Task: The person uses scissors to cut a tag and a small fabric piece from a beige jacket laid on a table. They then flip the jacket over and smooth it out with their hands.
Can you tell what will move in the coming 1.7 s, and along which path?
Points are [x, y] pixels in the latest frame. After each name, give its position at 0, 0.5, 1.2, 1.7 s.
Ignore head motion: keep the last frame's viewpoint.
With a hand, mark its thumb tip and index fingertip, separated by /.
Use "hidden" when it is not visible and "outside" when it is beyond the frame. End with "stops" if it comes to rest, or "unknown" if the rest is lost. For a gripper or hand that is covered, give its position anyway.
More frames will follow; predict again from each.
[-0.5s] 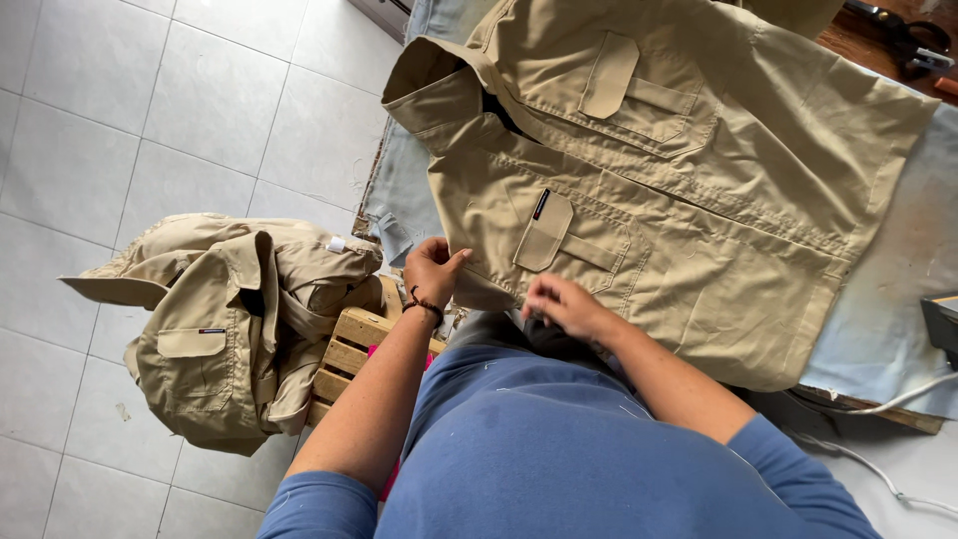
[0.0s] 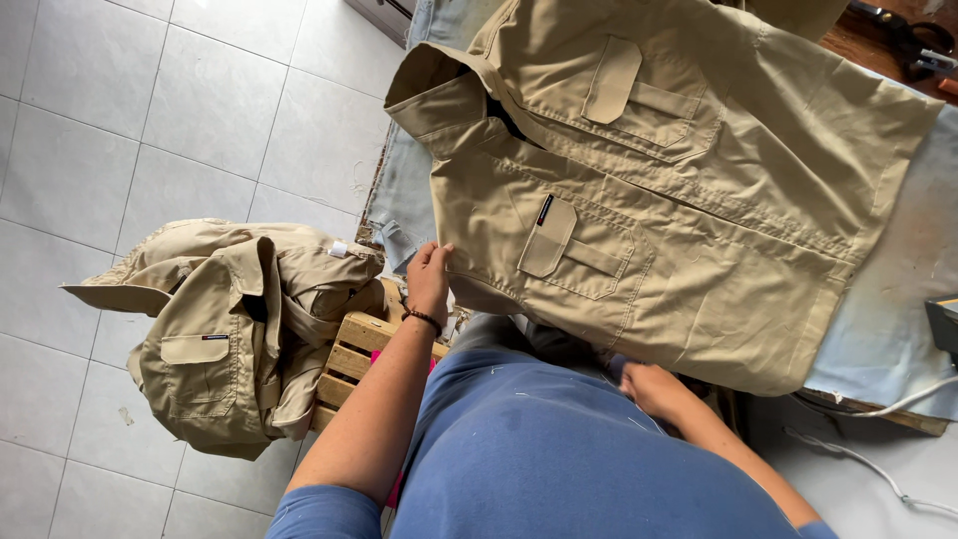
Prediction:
left hand: [451, 249]/[452, 254] [457, 237]/[435, 251] [518, 220]/[508, 169] [520, 223]/[501, 174]
right hand: [616, 385]/[628, 389] [628, 346]/[630, 348] [730, 318]/[730, 277] [748, 303]/[764, 281]

